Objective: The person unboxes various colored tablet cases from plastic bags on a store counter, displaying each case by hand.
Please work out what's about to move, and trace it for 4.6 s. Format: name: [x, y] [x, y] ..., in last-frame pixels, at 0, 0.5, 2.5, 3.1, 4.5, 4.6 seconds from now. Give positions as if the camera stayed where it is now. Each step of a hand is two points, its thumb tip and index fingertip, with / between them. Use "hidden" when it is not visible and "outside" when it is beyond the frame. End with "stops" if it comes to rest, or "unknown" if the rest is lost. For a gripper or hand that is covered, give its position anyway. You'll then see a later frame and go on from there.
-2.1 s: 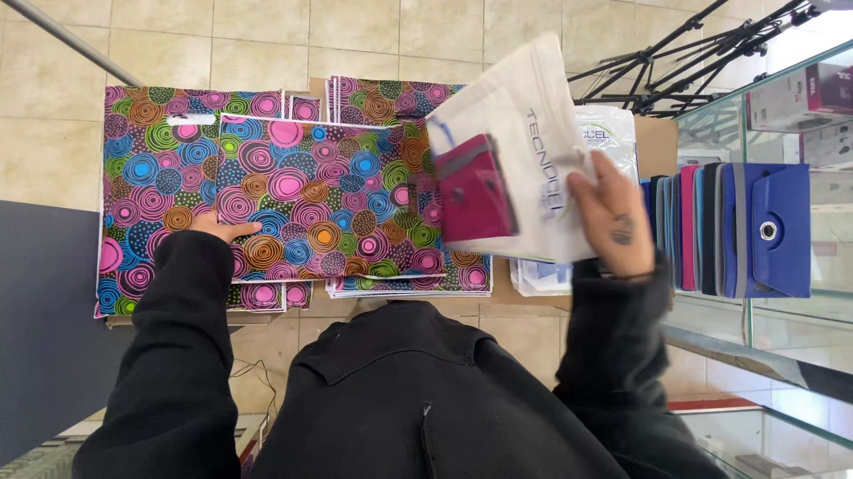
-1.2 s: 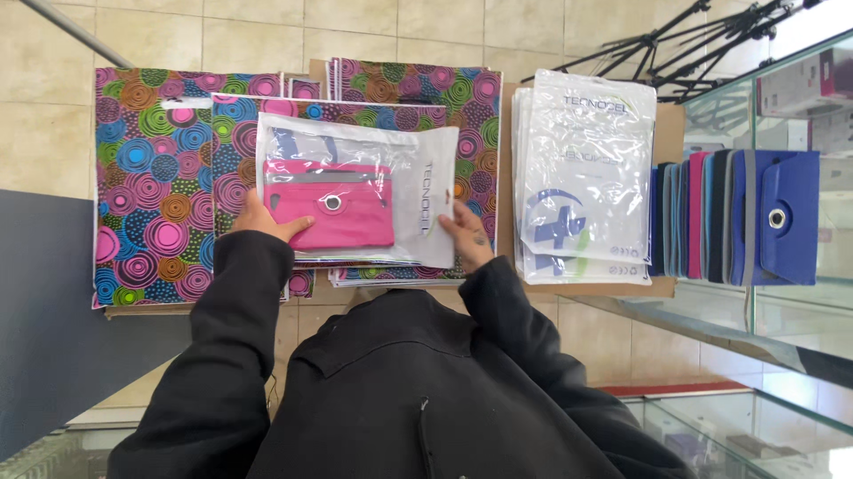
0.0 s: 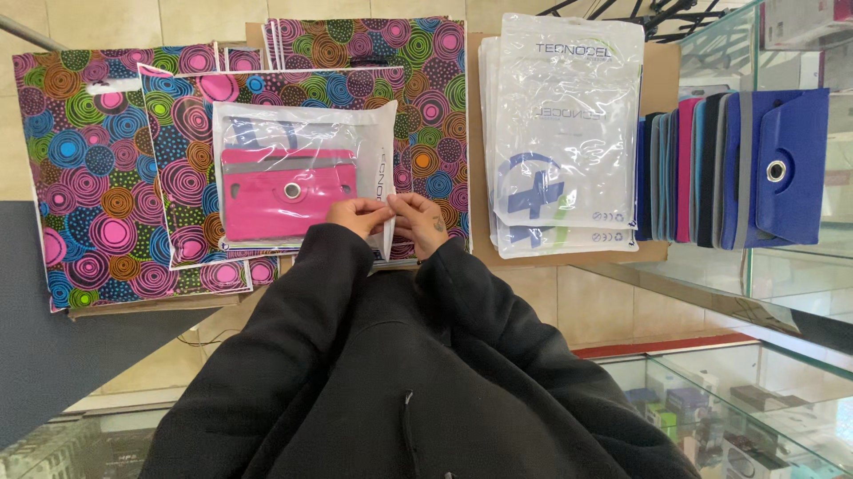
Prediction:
pink tablet case: [289, 193] [292, 197] [340, 215] [542, 188] [626, 170] [600, 166]
white Tecnocel plastic pouch: [305, 177] [312, 179] [366, 218] [310, 143] [535, 109] [545, 109]
left hand: [392, 211]/[384, 205] [385, 206]/[378, 216] [345, 191]/[345, 137] [216, 122]/[202, 149] [508, 152]/[491, 126] [507, 159]/[494, 121]
right hand: [393, 199]/[393, 203] [400, 201]/[402, 209] [455, 213]/[431, 200] [580, 236]/[583, 208] [673, 235]/[668, 217] [645, 224]/[639, 210]

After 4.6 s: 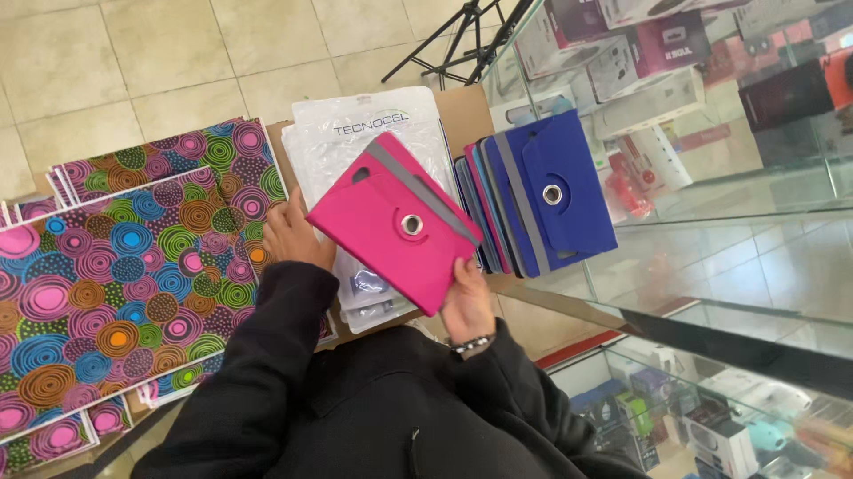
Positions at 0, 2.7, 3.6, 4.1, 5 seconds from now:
pink tablet case: [396, 222] [538, 199] [556, 189] stops
white Tecnocel plastic pouch: [367, 166] [375, 198] stops
colorful circle-patterned bag: [113, 299] [113, 299] [113, 299] [133, 289] [88, 200]
left hand: [332, 228]/[303, 197] [501, 211]/[462, 164] [272, 292]/[282, 298] [74, 246]/[70, 243] outside

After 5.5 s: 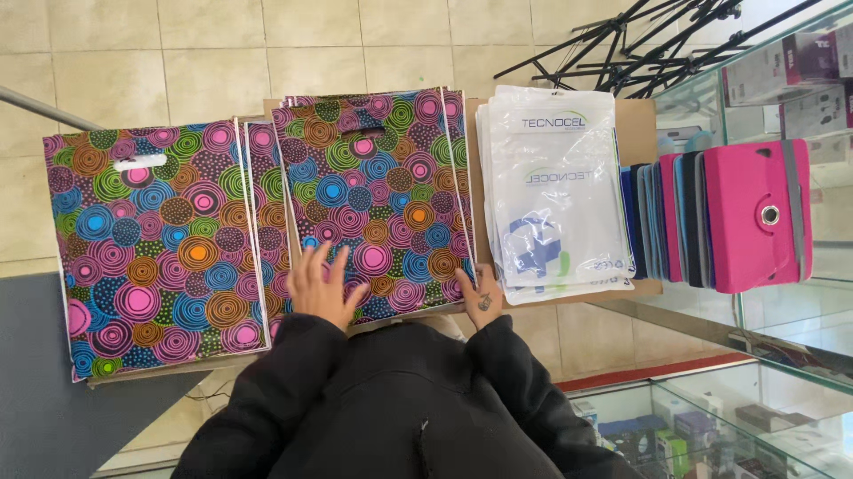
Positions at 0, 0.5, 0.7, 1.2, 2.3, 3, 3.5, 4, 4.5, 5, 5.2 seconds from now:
colorful circle-patterned bag: [373, 202] [381, 203] [380, 204] [376, 207] [407, 165] stops
colorful circle-patterned bag: [156, 249] [156, 249] [156, 249] [156, 249] [183, 233] [139, 163] [463, 206] [383, 184] [395, 220] [391, 235] [390, 241]
left hand: [363, 282]/[341, 249] [390, 299]/[373, 252] [391, 308]/[374, 252] [373, 320]/[349, 255] [116, 231]/[95, 232] outside [337, 299]/[318, 259] [327, 278]/[297, 251] [325, 281]/[298, 248] [310, 275]/[296, 253] [300, 256]/[291, 253]
right hand: [457, 271]/[469, 275] [466, 298]/[478, 281] [445, 302]/[455, 282] [420, 321]/[423, 279] [244, 236]/[269, 227] [253, 232]/[264, 199] [469, 248]/[483, 240] [559, 228]/[642, 197] [523, 194]/[554, 153] [513, 214]/[505, 200] [482, 224]/[492, 230]

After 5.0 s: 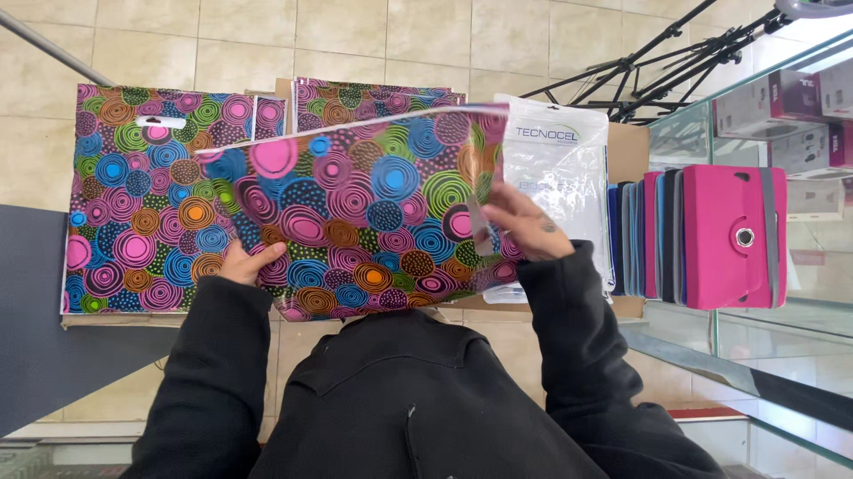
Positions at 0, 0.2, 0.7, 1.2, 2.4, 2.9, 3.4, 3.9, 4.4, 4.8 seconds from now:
colorful circle-patterned bag: [367, 213] [367, 223] [303, 239] [294, 228] [278, 208] stops
white Tecnocel plastic pouch: hidden hidden [441, 208] [445, 180] [324, 210] [317, 216] [321, 220] stops
left hand: [286, 246]/[276, 224] [281, 230]/[274, 228] [230, 238]/[209, 237] [226, 219]/[181, 206] [299, 220]/[266, 195] [394, 228]/[388, 225] [409, 239]/[400, 235] [401, 239]/[400, 236] [397, 239]/[390, 249] [394, 239]/[386, 253]
right hand: [487, 207]/[483, 195] [458, 216]/[467, 224] [451, 208]/[459, 208] [463, 182]/[462, 183] [410, 236]/[426, 231] [413, 229]/[401, 235] [405, 226]/[404, 232] [413, 230]/[410, 238] [403, 231]/[400, 238] [403, 232]/[404, 242]

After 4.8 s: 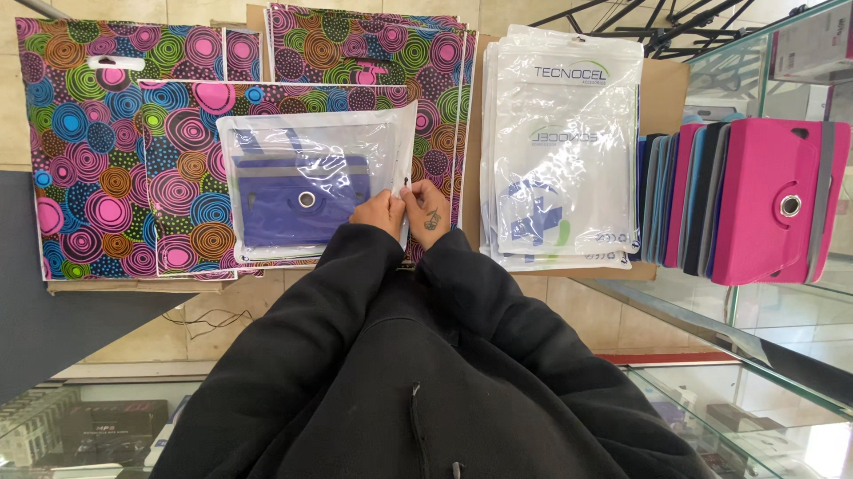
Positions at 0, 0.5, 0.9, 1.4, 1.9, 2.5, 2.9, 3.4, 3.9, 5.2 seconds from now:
white Tecnocel plastic pouch: [317, 182] [317, 180] [328, 178] [358, 199] [385, 204] [339, 150] [352, 133] [544, 130] [538, 151] [595, 134]
blue tablet case: [303, 200] [305, 197] [305, 196] [316, 209] [357, 203] [629, 135] [434, 129] [706, 200] [683, 196] [790, 192]
left hand: [397, 198]/[388, 213] [394, 197]/[385, 214] [372, 196]/[363, 212] [402, 227]/[391, 241] [390, 200]/[372, 117] [240, 171]/[238, 153] [271, 157]/[276, 158] [471, 137]/[474, 138] [493, 163]/[471, 153] [737, 149]/[736, 89]
right hand: [406, 191]/[408, 202] [406, 191]/[411, 195] [434, 192]/[418, 171] [407, 207]/[418, 206] [467, 191]/[474, 189] [671, 193]/[663, 167] [506, 174]/[499, 161] [739, 284]/[740, 270] [756, 263]/[746, 246] unknown

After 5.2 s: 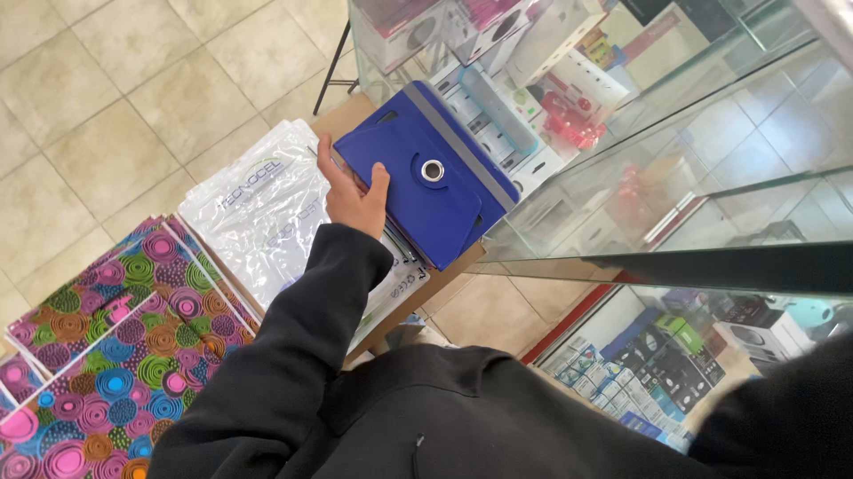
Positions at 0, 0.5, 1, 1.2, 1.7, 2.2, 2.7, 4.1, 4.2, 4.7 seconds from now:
colorful circle-patterned bag: [113, 406] [113, 406] [113, 406] [113, 406] [113, 406] [155, 421] [125, 441] [156, 359] [167, 357] [170, 348]
left hand: [378, 168]/[328, 138] [379, 172]/[336, 142] [388, 185]/[333, 154] [392, 197]/[334, 159] [324, 240]/[295, 210] [128, 386]/[125, 378] [91, 384]/[74, 372] [105, 448]/[58, 428] [135, 452]/[92, 420] [209, 445]/[154, 418]

